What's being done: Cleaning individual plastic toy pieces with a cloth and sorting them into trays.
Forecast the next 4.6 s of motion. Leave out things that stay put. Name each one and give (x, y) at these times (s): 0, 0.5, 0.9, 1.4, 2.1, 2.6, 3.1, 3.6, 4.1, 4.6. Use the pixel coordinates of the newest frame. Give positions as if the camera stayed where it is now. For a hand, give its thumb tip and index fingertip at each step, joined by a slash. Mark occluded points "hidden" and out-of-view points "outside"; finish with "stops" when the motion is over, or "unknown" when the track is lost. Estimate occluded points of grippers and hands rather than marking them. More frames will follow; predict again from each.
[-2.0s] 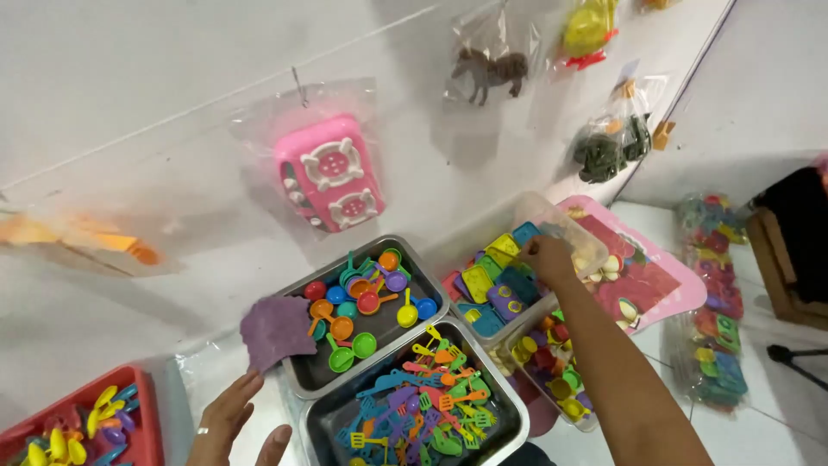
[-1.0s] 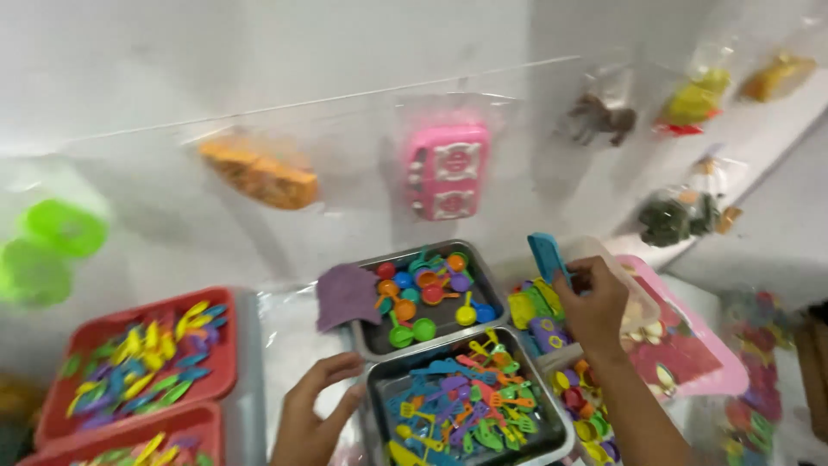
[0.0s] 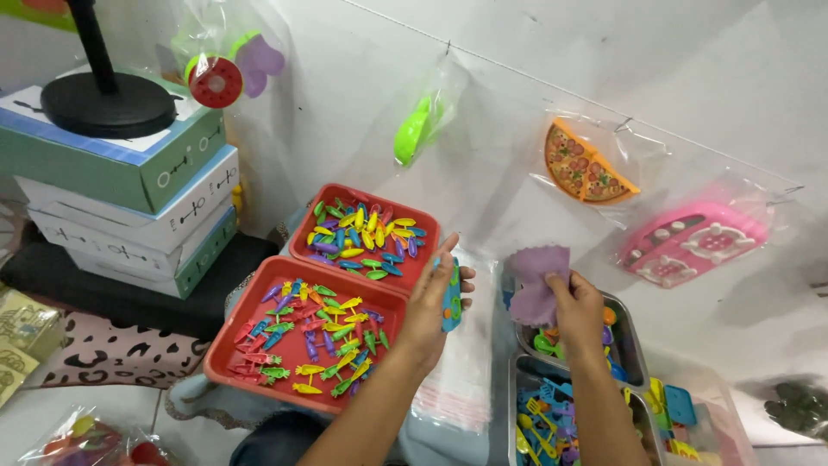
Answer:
purple cloth: (537, 283) (493, 311) (491, 329) (486, 341) (513, 320) (522, 324) (489, 339) (470, 341) (479, 339) (495, 359)
small blue toy stove with green burners: (450, 294) (476, 308) (503, 309) (499, 301) (506, 328) (510, 345) (480, 315) (455, 312) (473, 307) (507, 302)
left hand: (444, 254)/(453, 237) (447, 283)/(488, 262) (476, 290)/(516, 270) (472, 286)/(514, 266) (515, 318)/(519, 347) (515, 309)/(534, 315) (459, 275)/(495, 272) (426, 288)/(451, 279) (448, 293)/(469, 285) (494, 306)/(509, 279)
right hand: (547, 282)/(542, 283) (490, 352)/(491, 319) (513, 350)/(515, 326) (498, 369)/(499, 343) (517, 355)/(527, 328) (539, 347)/(547, 324) (511, 360)/(515, 331) (489, 377)/(489, 342) (491, 375)/(495, 338) (516, 356)/(514, 351)

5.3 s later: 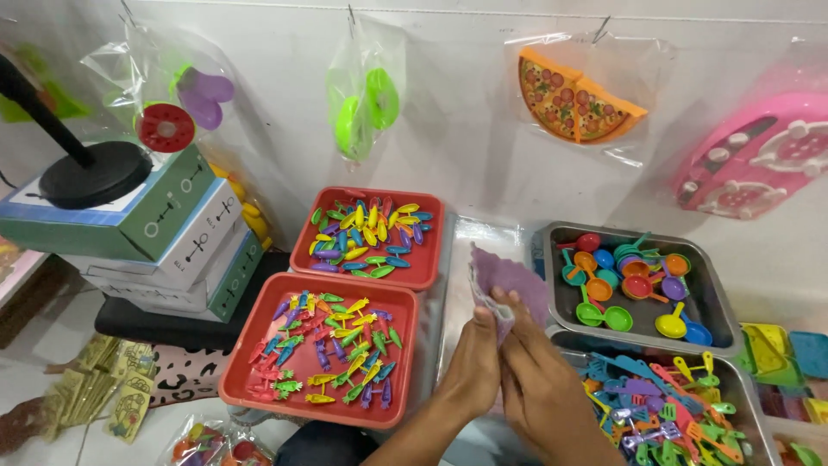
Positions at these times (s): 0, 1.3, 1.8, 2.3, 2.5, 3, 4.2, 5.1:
purple cloth: (508, 290) (492, 303) (487, 312) (502, 301) (495, 309) (479, 322) (482, 321) (504, 312)
small blue toy stove with green burners: hidden hidden hidden hidden (473, 295) (461, 290) (455, 290) (477, 308)
left hand: (468, 307)/(518, 319) (469, 299)/(483, 274) (491, 311)/(497, 266) (487, 313)/(498, 265) (461, 304)/(492, 259) (438, 296)/(479, 249) (426, 287)/(480, 252) (452, 298)/(506, 276)
right hand: (496, 363)/(489, 321) (497, 357)/(491, 314) (495, 372)/(488, 329) (506, 361)/(500, 313) (498, 365)/(492, 321) (486, 373)/(483, 336) (493, 364)/(486, 332) (489, 389)/(494, 331)

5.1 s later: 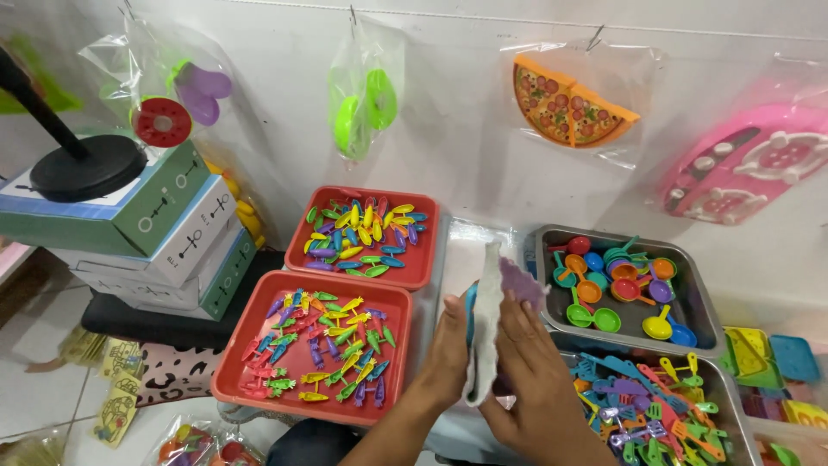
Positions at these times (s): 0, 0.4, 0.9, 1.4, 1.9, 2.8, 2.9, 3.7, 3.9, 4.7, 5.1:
purple cloth: (497, 315) (502, 330) (490, 338) (472, 359) (497, 345) (516, 310) (517, 330) (565, 307) (561, 311) (516, 299) (499, 335)
small blue toy stove with green burners: (471, 311) (481, 314) (466, 307) (446, 302) (469, 306) hidden hidden (472, 308) (464, 307) (482, 315) (466, 313)
left hand: (447, 299)/(499, 280) (452, 298)/(497, 263) (435, 296)/(481, 253) (405, 280)/(459, 245) (427, 286)/(485, 252) (494, 317)/(520, 325) (491, 322)/(529, 327) (441, 270)/(482, 253) (439, 270)/(470, 247) (452, 287)/(481, 260) (432, 273)/(476, 259)
right hand: (482, 390)/(488, 333) (483, 385)/(506, 307) (480, 393)/(494, 338) (487, 397)/(476, 351) (499, 371)/(509, 336) (502, 374)/(516, 304) (513, 361)/(528, 298) (590, 310)/(588, 290) (587, 297)/(581, 281) (519, 327)/(508, 308) (508, 344)/(494, 323)

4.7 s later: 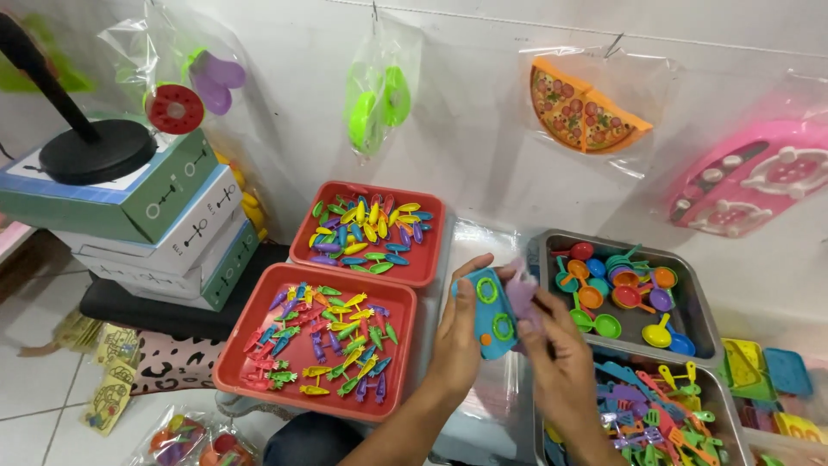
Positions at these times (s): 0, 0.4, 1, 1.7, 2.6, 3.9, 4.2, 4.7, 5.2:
purple cloth: (523, 298) (506, 332) (477, 337) (525, 298) (578, 318) (519, 323) (534, 342) (517, 325) (516, 317)
small blue toy stove with green burners: (490, 312) (474, 309) (442, 292) (511, 334) (460, 286) (502, 297) (490, 300) (505, 288) (505, 288)
left hand: (463, 282)/(491, 256) (441, 268)/(485, 255) (403, 283)/(425, 251) (537, 349)/(502, 263) (434, 269)/(472, 262) (482, 296)/(503, 306) (464, 286)/(498, 294) (481, 299)/(485, 283) (479, 295)/(520, 300)
right hand: (525, 326)/(514, 306) (515, 342)/(501, 320) (475, 372)/(476, 349) (538, 332)/(529, 296) (600, 302)/(591, 291) (517, 350)/(506, 304) (530, 341)/(520, 317) (510, 355)/(502, 324) (505, 355)/(498, 331)

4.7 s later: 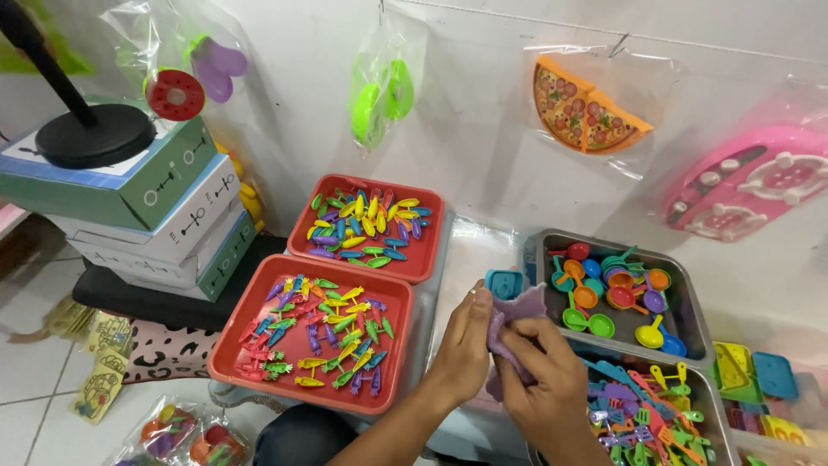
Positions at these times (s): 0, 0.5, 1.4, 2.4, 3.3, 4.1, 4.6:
purple cloth: (515, 326) (514, 319) (528, 308) (531, 318) (498, 329) (510, 339) (503, 325)
small blue toy stove with green burners: (503, 290) (504, 289) (503, 332) (508, 306) (487, 293) (487, 299) (482, 304)
left hand: (480, 299)/(483, 285) (478, 296)/(518, 302) (495, 302)/(510, 329) (484, 300)/(522, 317) (457, 284)/(497, 292) (459, 283)/(502, 271) (460, 285)/(485, 298)
right hand: (507, 357)/(500, 325) (502, 357)/(495, 332) (521, 343)/(517, 312) (510, 358)/(502, 330) (499, 366)/(487, 340) (514, 366)/(492, 339) (515, 354)/(506, 328)

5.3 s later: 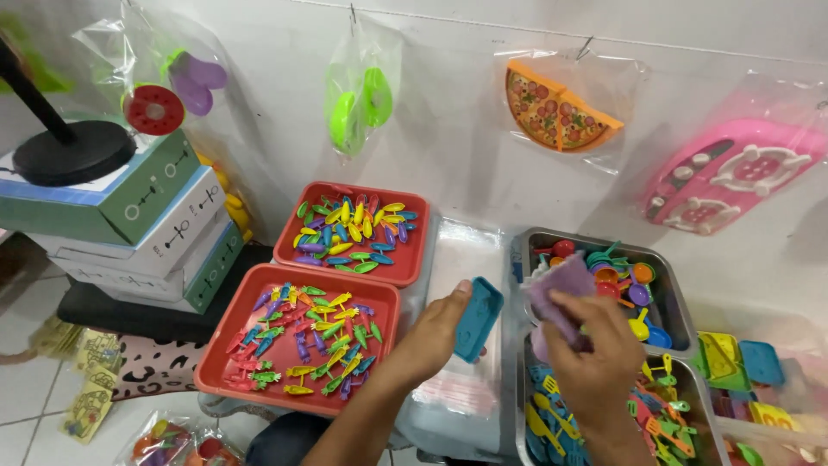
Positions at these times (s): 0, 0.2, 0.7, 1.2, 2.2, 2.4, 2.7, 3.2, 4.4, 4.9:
purple cloth: (558, 298) (506, 320) (512, 344) (492, 325) (547, 310) (496, 333) (498, 329) (526, 347) (508, 336) (510, 339)
small blue toy stove with green burners: (477, 318) (470, 326) (469, 330) (477, 298) (491, 313) (487, 296) (492, 300) (488, 327) (485, 331) (480, 318)
left hand: (457, 282)/(465, 298) (461, 289)/(481, 321) (463, 295)/(469, 336) (457, 286)/(481, 287) (465, 299)/(495, 267) (469, 299)/(496, 267) (475, 300)/(506, 276) (469, 292)/(484, 292) (481, 293)/(480, 341) (462, 282)/(473, 327)
right hand: (551, 324)/(554, 294) (506, 344)/(496, 318) (506, 358)/(500, 336) (481, 354)/(474, 336) (540, 319)/(541, 297) (486, 355)/(483, 334) (497, 351)/(494, 331) (527, 328)/(524, 308) (514, 330)/(506, 308) (519, 326)/(514, 301)

